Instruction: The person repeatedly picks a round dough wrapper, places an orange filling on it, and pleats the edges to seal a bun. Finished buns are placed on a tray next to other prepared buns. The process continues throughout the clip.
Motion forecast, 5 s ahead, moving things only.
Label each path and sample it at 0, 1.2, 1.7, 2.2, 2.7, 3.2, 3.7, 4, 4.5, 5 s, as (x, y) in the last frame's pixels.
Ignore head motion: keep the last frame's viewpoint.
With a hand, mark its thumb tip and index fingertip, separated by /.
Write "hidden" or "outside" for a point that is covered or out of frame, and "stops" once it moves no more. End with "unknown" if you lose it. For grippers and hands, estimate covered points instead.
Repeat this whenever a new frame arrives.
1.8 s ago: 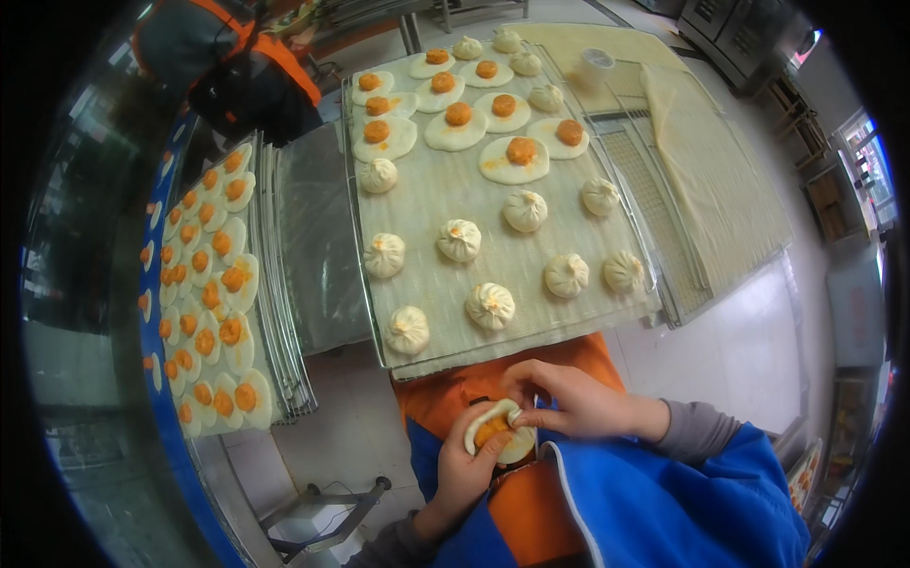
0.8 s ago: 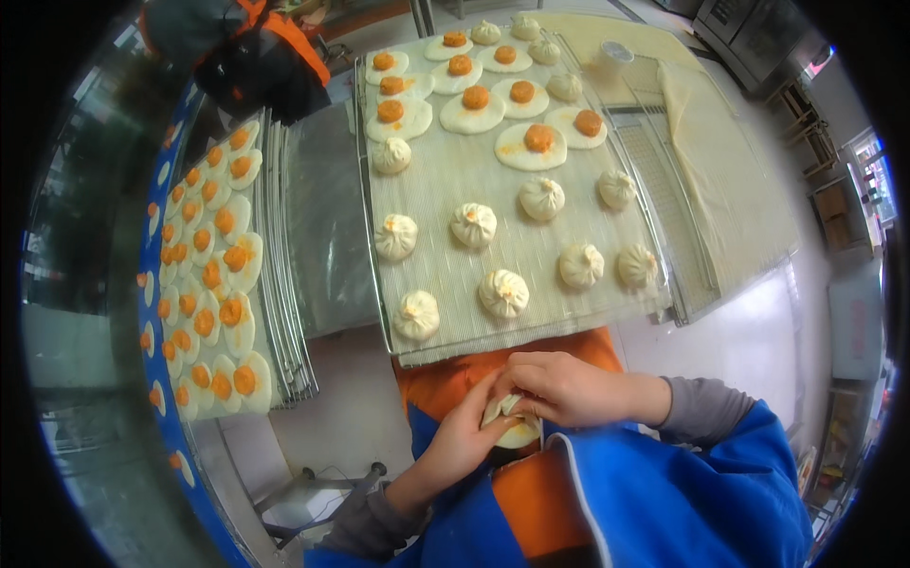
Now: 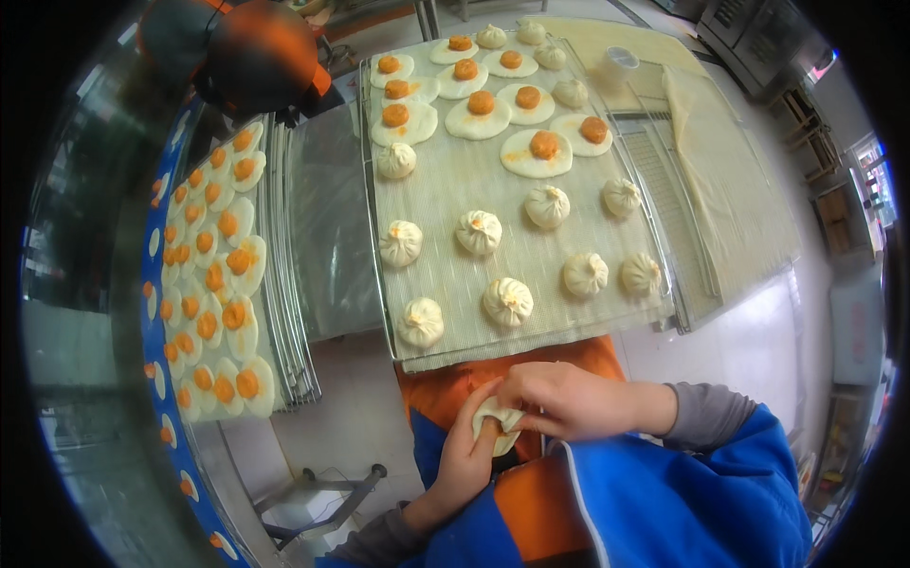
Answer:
white dough bun with orange filling: (496, 425) (478, 431) (473, 424) (473, 417) (409, 429) (432, 457) (428, 434) (428, 395) (424, 342) (481, 295)
left hand: (491, 418)/(495, 381) (448, 391)/(486, 389) (442, 390)/(480, 379) (464, 392)/(481, 370) (385, 428)/(389, 408) (406, 434)/(440, 417) (401, 432)/(433, 401) (386, 391)/(430, 357) (358, 324)/(421, 317) (414, 270)/(488, 273)
right hand: (524, 432)/(507, 411) (503, 429)/(489, 415) (497, 421)/(479, 411) (485, 402)/(473, 410) (425, 402)/(412, 399) (450, 450)/(434, 451) (457, 440)/(444, 416) (472, 408)/(452, 396) (571, 164)/(564, 160) (563, 178)/(556, 184)

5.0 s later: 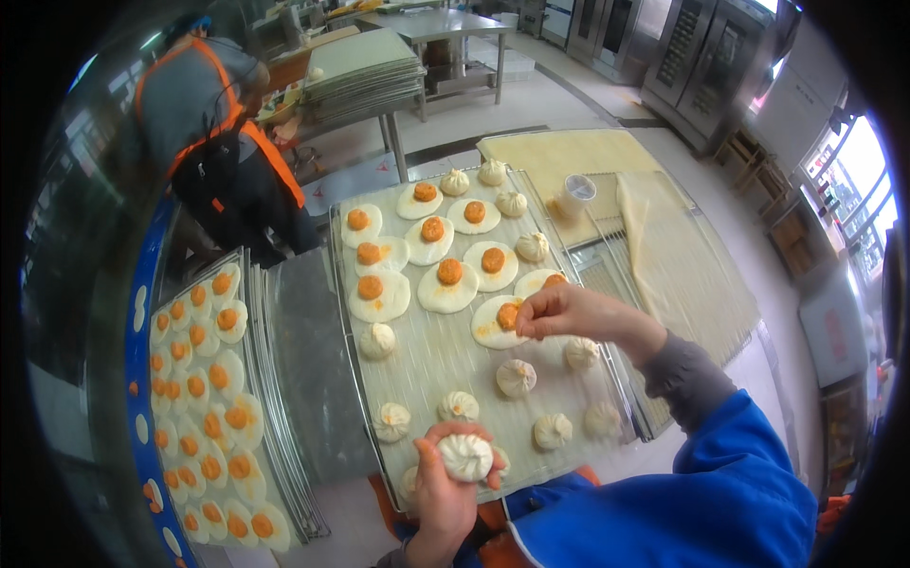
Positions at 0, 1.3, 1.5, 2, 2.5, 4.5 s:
white dough bun with orange filling: (465, 456) (431, 342) (431, 340) (440, 335) stops
pleated white bun: (377, 341) (377, 341) (377, 341) (382, 339) (383, 359) (381, 360)
round dough wrapper with orange filling: (500, 321) (500, 321) (500, 321) (500, 321) (504, 322) (482, 484)
left hand: (407, 442)/(467, 430) (349, 478)/(391, 435) (364, 458)/(402, 424) (391, 354)/(375, 319) (398, 384)/(380, 341) (496, 490)/(481, 456)
right hand: (522, 333)/(517, 337) (444, 362)/(420, 327) (441, 358)/(421, 328) (455, 353)/(427, 316) (523, 310)/(516, 294) (504, 480)/(496, 472)

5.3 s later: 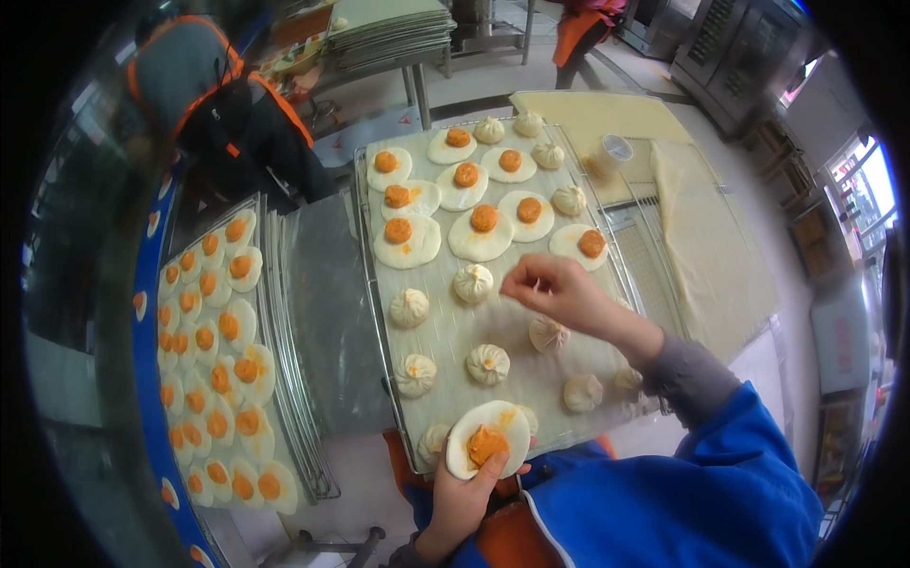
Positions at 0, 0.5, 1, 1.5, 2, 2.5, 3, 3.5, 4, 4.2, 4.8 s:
round dough wrapper with orange filling: (488, 440) (494, 445) (488, 445) (494, 443) (498, 439) (500, 435) (503, 441) (505, 443) (497, 447) (496, 457) (526, 475)
left hand: (503, 451)/(498, 416) (508, 454)/(507, 424) (503, 458)/(490, 419) (502, 450)/(483, 417) (500, 438)/(492, 409) (496, 433)/(497, 409) (502, 444)/(498, 418) (506, 448)/(500, 420) (501, 449)/(491, 423) (501, 452)/(492, 430) (519, 477)/(524, 452)
right hand: (507, 300)/(503, 301) (483, 278)/(482, 273) (517, 282)/(520, 277) (515, 431)/(500, 423) (515, 432)/(507, 421) (509, 373)/(497, 376) (483, 275)/(485, 270) (516, 281)/(498, 273) (520, 429)/(508, 417) (523, 449)/(514, 434) (534, 483)/(516, 471)

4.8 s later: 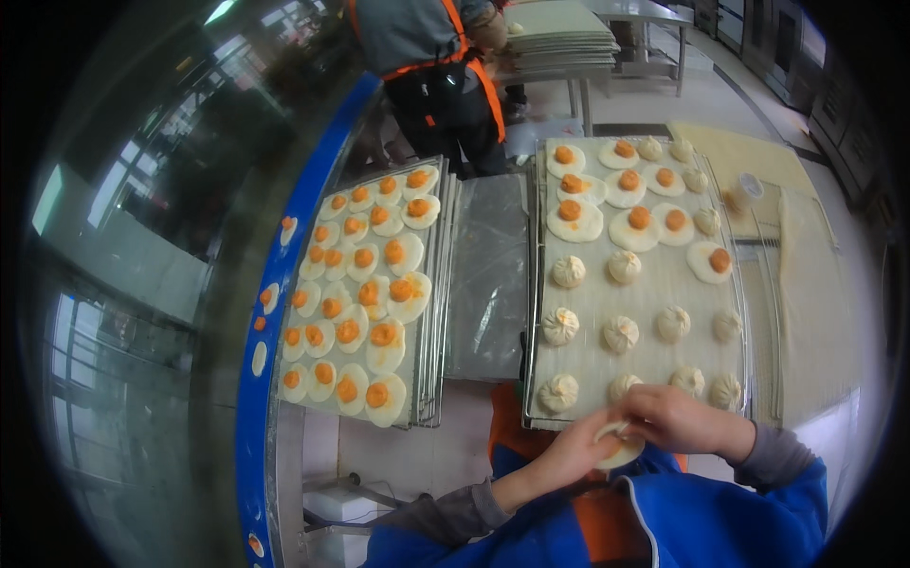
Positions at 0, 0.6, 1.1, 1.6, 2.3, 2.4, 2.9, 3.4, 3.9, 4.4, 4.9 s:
round dough wrapper with orange filling: (617, 444) (603, 447) (595, 449) (593, 448) (360, 470) (347, 476) (306, 434) (335, 371) (371, 295) (439, 256) (474, 264)
ball of orange filling: hidden hidden hidden hidden (251, 404) (251, 404) (258, 398) (295, 345) (359, 263) (411, 251) (476, 237)
left hand: (613, 440)/(623, 421) (597, 435)/(606, 413) (598, 445)/(613, 421) (585, 434)/(596, 409) (349, 470)/(355, 457) (334, 479)/(345, 467) (298, 437)/(304, 433) (334, 372)/(328, 364) (366, 297)/(366, 283) (438, 251)/(440, 242) (480, 262)/(481, 246)
right hand: (629, 438)/(619, 420) (624, 438)/(612, 424) (609, 440)/(600, 425) (612, 437)/(594, 426) (272, 401)/(263, 399) (259, 401)/(248, 399) (259, 398)/(254, 399) (297, 344)/(289, 351) (366, 266)/(350, 254) (443, 241)/(430, 226) (482, 246)/(470, 229)

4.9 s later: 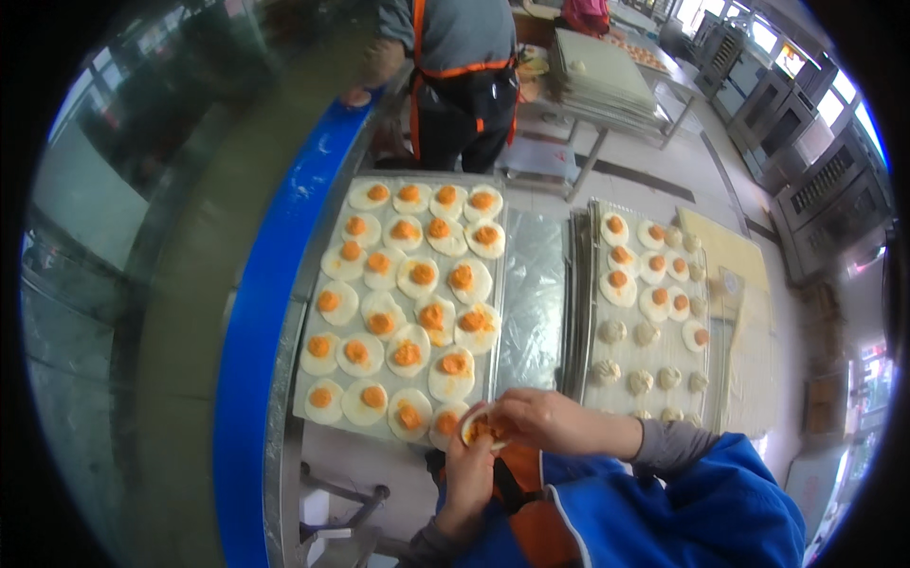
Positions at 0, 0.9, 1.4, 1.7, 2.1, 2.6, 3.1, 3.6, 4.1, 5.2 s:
round dough wrapper with orange filling: (481, 429) (468, 423) (486, 420) (502, 417) (517, 426) (536, 438) (519, 471) (520, 496) (541, 483) (573, 494)
ball of orange filling: (499, 427) (533, 375) (647, 350) (722, 341) (731, 288) (742, 288) stops
left hand: (490, 432)/(482, 402) (497, 432)/(486, 415) (503, 440)/(501, 420) (501, 409)/(512, 406) (541, 418)/(545, 421) (526, 430)/(536, 428) (518, 472)/(515, 450) (516, 492)/(520, 476) (543, 482)/(542, 463) (565, 488)/(573, 471)
right hand: (508, 439)/(493, 419) (551, 384)/(532, 354) (659, 362)/(650, 333) (730, 352)/(725, 333) (733, 291)/(734, 285) (752, 322)/(753, 311) (581, 489)/(571, 479) (551, 420)/(550, 409) (568, 488)/(565, 479) (589, 498)/(585, 487)

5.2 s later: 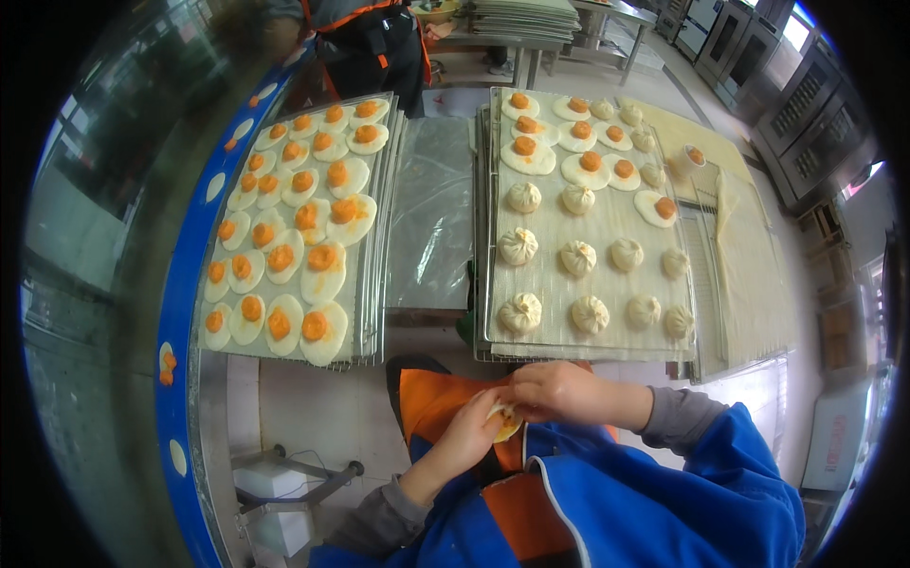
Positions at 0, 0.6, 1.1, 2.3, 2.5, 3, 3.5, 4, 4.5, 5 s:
round dough wrapper with orange filling: (503, 419) (507, 416) (507, 404) (505, 405) (506, 410) (497, 407) (503, 415) (504, 412) (524, 419) (546, 370)
left hand: (498, 416)/(509, 391) (497, 410)/(510, 379) (508, 410)/(507, 370) (476, 376)/(512, 377) (481, 381)/(514, 380) (477, 386)/(499, 378) (468, 375)/(516, 402) (465, 388)/(510, 390) (480, 382)/(525, 394) (500, 326)/(540, 347)
right hand: (520, 418)/(508, 398) (528, 412)/(518, 394) (527, 403)/(518, 387) (529, 409)/(521, 391) (531, 410)/(524, 395) (526, 409)/(516, 399) (529, 421)/(527, 403) (528, 422)/(524, 406) (550, 435)/(550, 418) (584, 396)/(591, 383)

